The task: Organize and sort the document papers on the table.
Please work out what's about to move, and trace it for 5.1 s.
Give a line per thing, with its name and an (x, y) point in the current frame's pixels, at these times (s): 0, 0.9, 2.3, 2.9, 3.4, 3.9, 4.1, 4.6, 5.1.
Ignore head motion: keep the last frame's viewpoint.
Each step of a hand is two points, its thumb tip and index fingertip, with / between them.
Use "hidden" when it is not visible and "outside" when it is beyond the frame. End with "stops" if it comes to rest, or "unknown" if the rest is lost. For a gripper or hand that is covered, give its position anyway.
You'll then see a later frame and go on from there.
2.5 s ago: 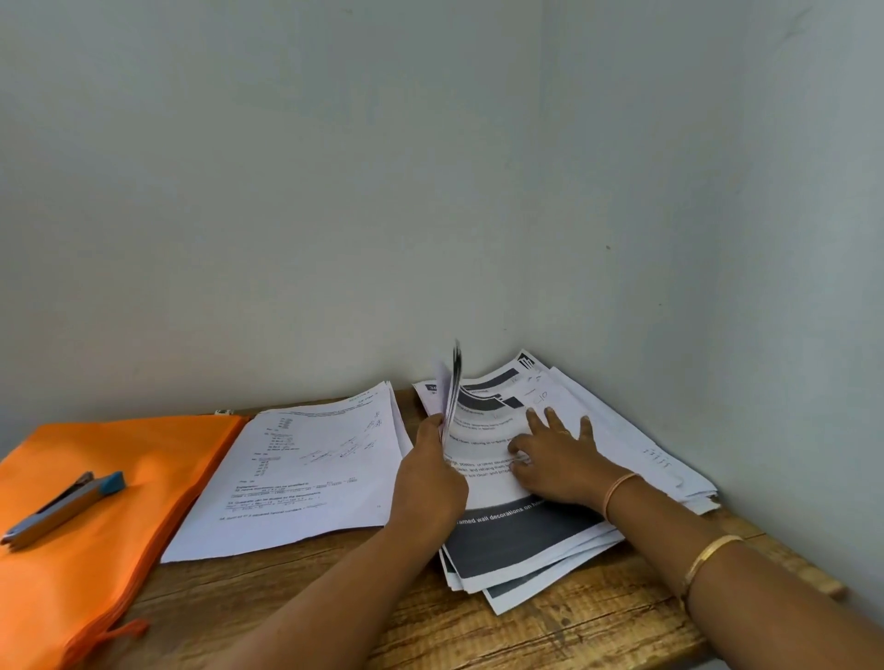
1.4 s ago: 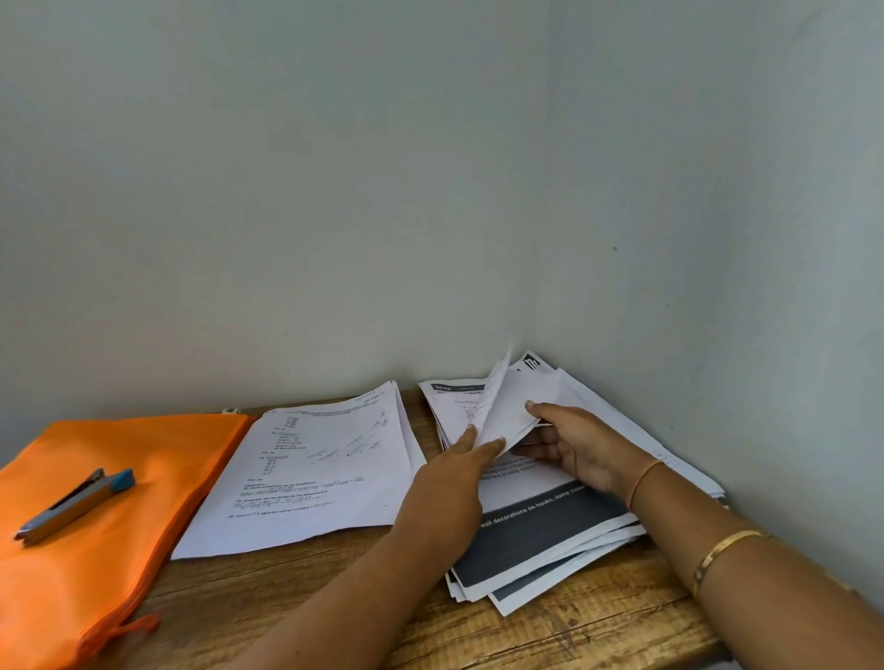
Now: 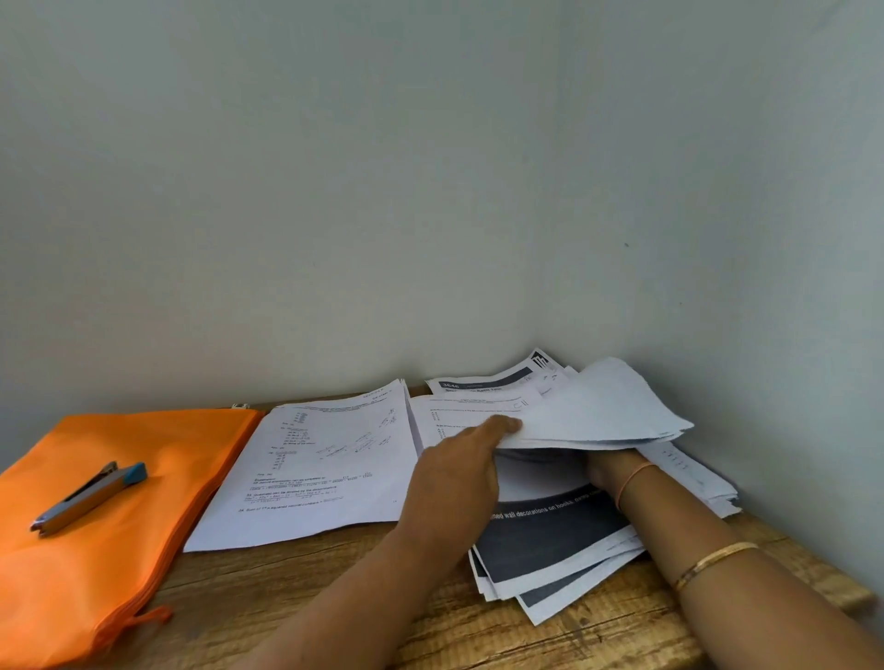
Living Room sheets with dark bands: (559, 477) (335, 329) (168, 460) (230, 540) (260, 539) (236, 512) stops
stack of printed exam papers: (463, 419) (463, 419) (463, 419) (463, 419) (463, 419) (526, 470) (544, 471) (530, 470) (523, 469)
left hand: (486, 447)/(518, 419) (235, 335)/(213, 300) (75, 467)/(88, 474) (200, 511)/(160, 517) (208, 519)/(174, 454) (458, 476)/(458, 433) (488, 463)/(470, 429) (483, 472)/(458, 434) (464, 467)/(449, 423)
right hand: (583, 432)/(583, 422) (446, 314)/(439, 314) (359, 471)/(375, 448) (413, 470)/(404, 444) (405, 460)/(422, 424) (526, 452)/(553, 421) (546, 454)/(577, 423) (544, 456)/(548, 412) (553, 452)/(563, 419)

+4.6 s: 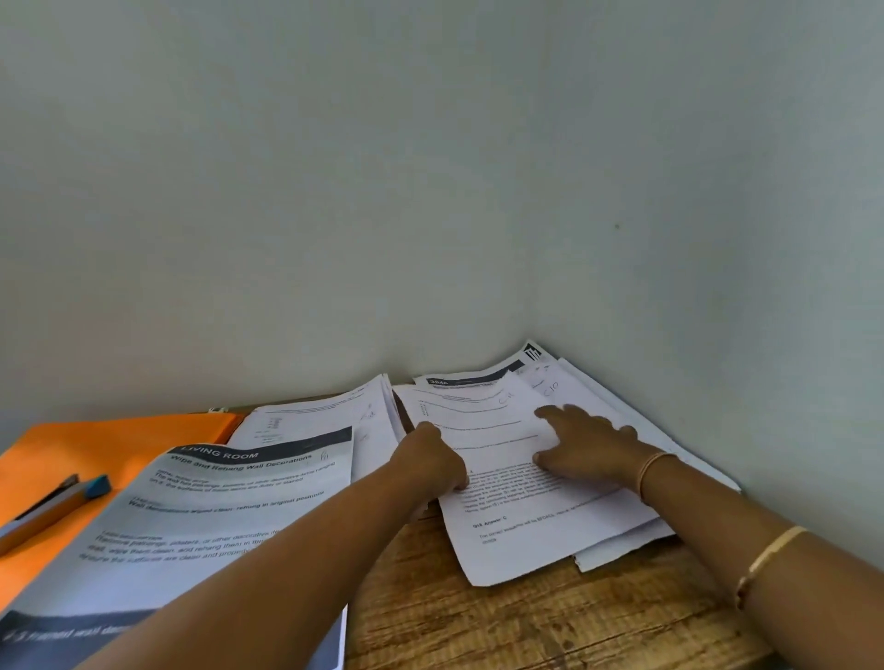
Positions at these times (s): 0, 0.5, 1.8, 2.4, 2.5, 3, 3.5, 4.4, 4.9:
stack of printed exam papers: (514, 472) (504, 473) (473, 477) (399, 299) (389, 269) (379, 304) hidden hidden (338, 376)
left hand: (466, 474)/(441, 433) (446, 469)/(431, 423) (450, 441)/(446, 414) (385, 342)/(372, 317) (383, 333)/(369, 309) (391, 366)/(361, 329) (422, 371)/(344, 285) (418, 336)/(426, 335) (411, 345)/(426, 357)
right hand: (533, 455)/(537, 408) (543, 451)/(554, 414) (525, 454)/(544, 410) (553, 331)/(555, 331) (552, 316)/(554, 318) (576, 283)/(539, 289) (505, 338)/(494, 311) (422, 404)/(453, 301) (518, 320)/(514, 298)

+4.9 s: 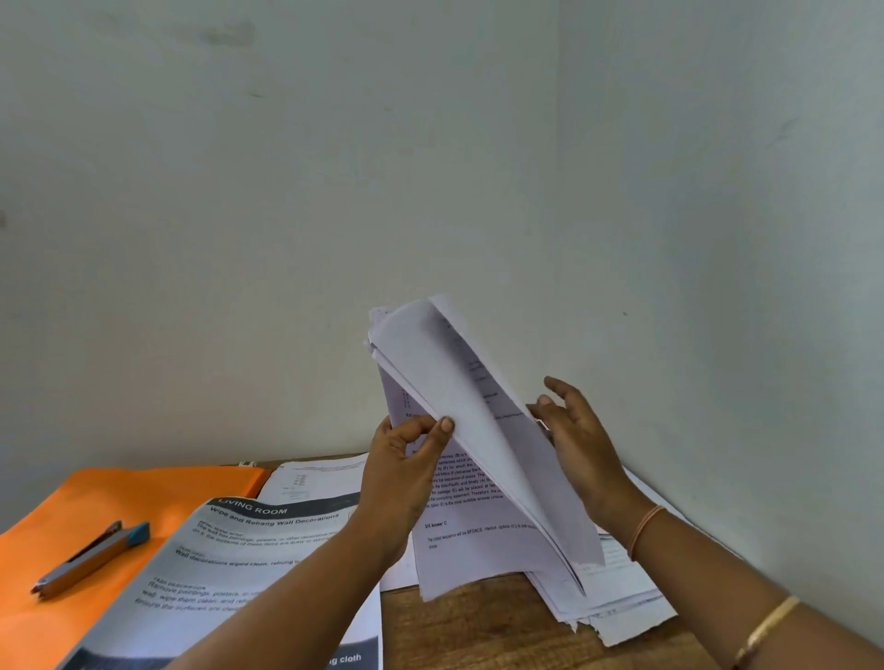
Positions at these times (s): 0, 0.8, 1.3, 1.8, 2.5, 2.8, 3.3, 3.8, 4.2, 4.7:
stack of printed exam papers: (477, 456) (494, 443) (503, 451) (501, 391) (486, 409) (431, 503) (410, 585) (394, 600) (414, 612) (414, 612)
Kitchen 3646 sheets with dark bands: (548, 441) (548, 441) (548, 441) (548, 441) (548, 441) (548, 441) (548, 441) (548, 441) (522, 483) (525, 482)
left hand: (448, 415)/(460, 426) (476, 426)/(474, 411) (405, 460)/(428, 423) (413, 416)/(389, 358) (415, 441)/(411, 413) (344, 517)/(353, 504) (310, 591)/(311, 562) (332, 568)/(324, 519) (498, 513)/(467, 484) (528, 551)/(481, 499)
right hand: (540, 396)/(535, 375) (543, 397)/(516, 407) (599, 367)/(522, 385) (569, 405)/(558, 385) (560, 401)/(546, 386) (504, 493)/(496, 487) (485, 553)/(476, 548) (539, 490)/(546, 505) (575, 493)/(583, 484) (596, 472)/(595, 467)

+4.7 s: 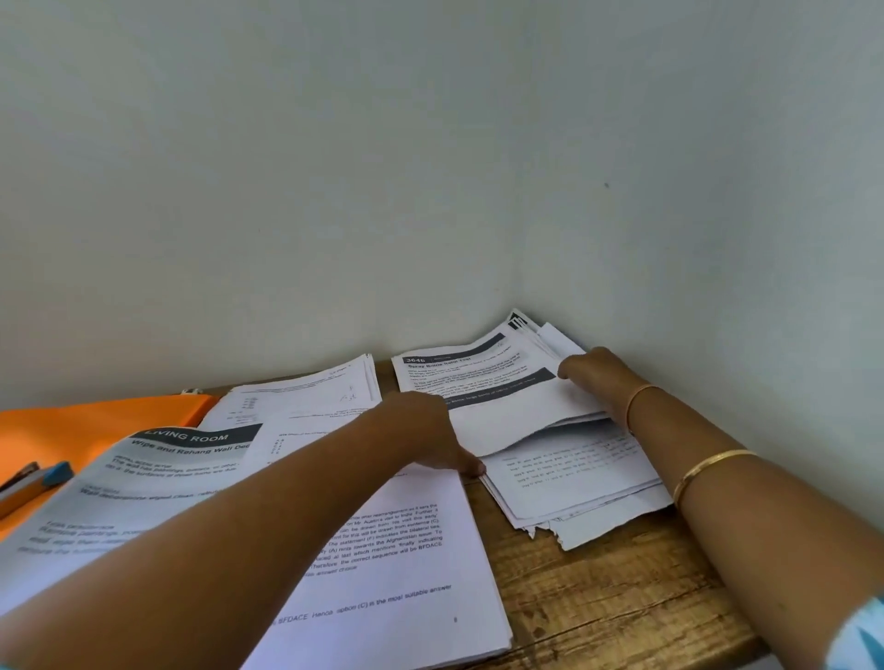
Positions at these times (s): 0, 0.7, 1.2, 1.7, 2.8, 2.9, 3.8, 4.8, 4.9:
Living Room sheets with dark bands: (124, 504) (124, 504) (124, 504) (124, 504) (119, 528) (119, 531) outside hidden hidden
Kitchen 3646 sheets with dark bands: (490, 387) (520, 271) (408, 284) (350, 265) (321, 387) (321, 384) (151, 251) (216, 336) (222, 337)
left hand: (487, 458)/(439, 408) (488, 443)/(443, 464) (360, 344)/(361, 335) (283, 342)/(265, 308) unknown
right hand: (568, 370)/(569, 365) (621, 241)/(623, 247) (536, 284)/(522, 275) (444, 296)/(436, 272) (413, 393)/(398, 389) (410, 392)/(398, 388) (296, 279)/(277, 265) (330, 311)/(342, 290) (325, 316)/(322, 299)

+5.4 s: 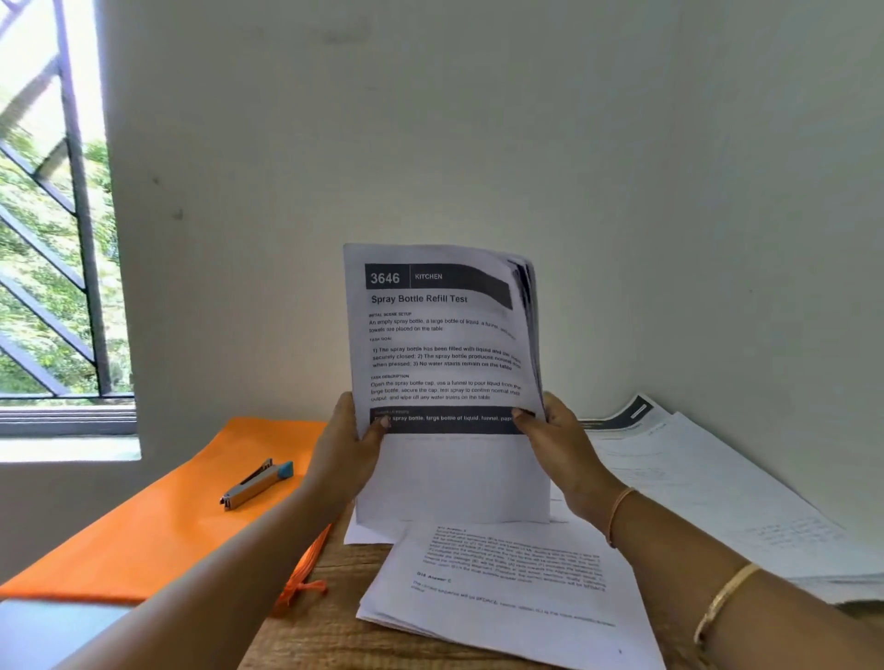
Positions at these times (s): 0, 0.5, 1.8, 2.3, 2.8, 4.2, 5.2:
Kitchen 3646 sheets with dark bands: (445, 394) (399, 415) (368, 540) (324, 526) stops
question sheets with handwritten lines at the bottom: (718, 497) (718, 497) (718, 497) (718, 497) (762, 507) (736, 487) (748, 425)
left hand: (385, 411)/(379, 398) (322, 422)/(325, 420) (342, 470)/(342, 444) (638, 504)/(640, 480) (674, 518)/(630, 489) (708, 551)/(673, 503) (631, 420)/(632, 383)
right hand: (512, 404)/(508, 400) (484, 428)/(477, 420) (502, 488)/(494, 476) (730, 483)/(721, 489) (739, 515)/(729, 501) (733, 519)/(734, 507) (744, 421)/(773, 413)

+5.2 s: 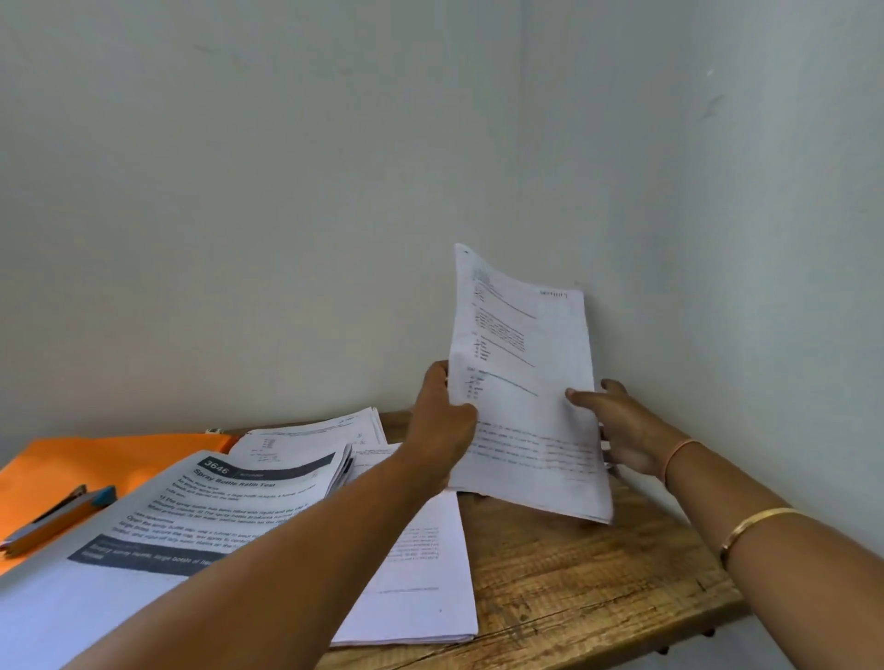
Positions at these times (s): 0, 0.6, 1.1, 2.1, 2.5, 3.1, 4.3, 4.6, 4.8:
stack of printed exam papers: (407, 541) (407, 541) (407, 541) (383, 527) (476, 493) (564, 521) (536, 510) stops
question sheets with handwritten lines at the bottom: (525, 394) (416, 380) (417, 411) (344, 394) (348, 395) (342, 386) (317, 389) (328, 392) (374, 387)
worksheets with pencil calculations: (311, 439) (311, 439) (311, 439) (311, 439) (311, 439) (311, 439) (374, 455) (417, 392) (467, 339)
left hand: (469, 398)/(469, 365) (374, 427)/(349, 401) (353, 430)/(353, 419) (300, 446)/(302, 437) (304, 442)/(303, 435) (303, 429)/(304, 423) (287, 457)/(290, 450) (295, 453)/(298, 447) (324, 441)/(328, 437)
right hand: (564, 391)/(589, 383) (485, 387)/(480, 377) (480, 403)/(475, 400) (438, 461)/(426, 456) (548, 430)/(543, 429) (595, 448)/(595, 450) (394, 448)/(388, 445) (488, 390)/(480, 384) (515, 371)/(512, 366)

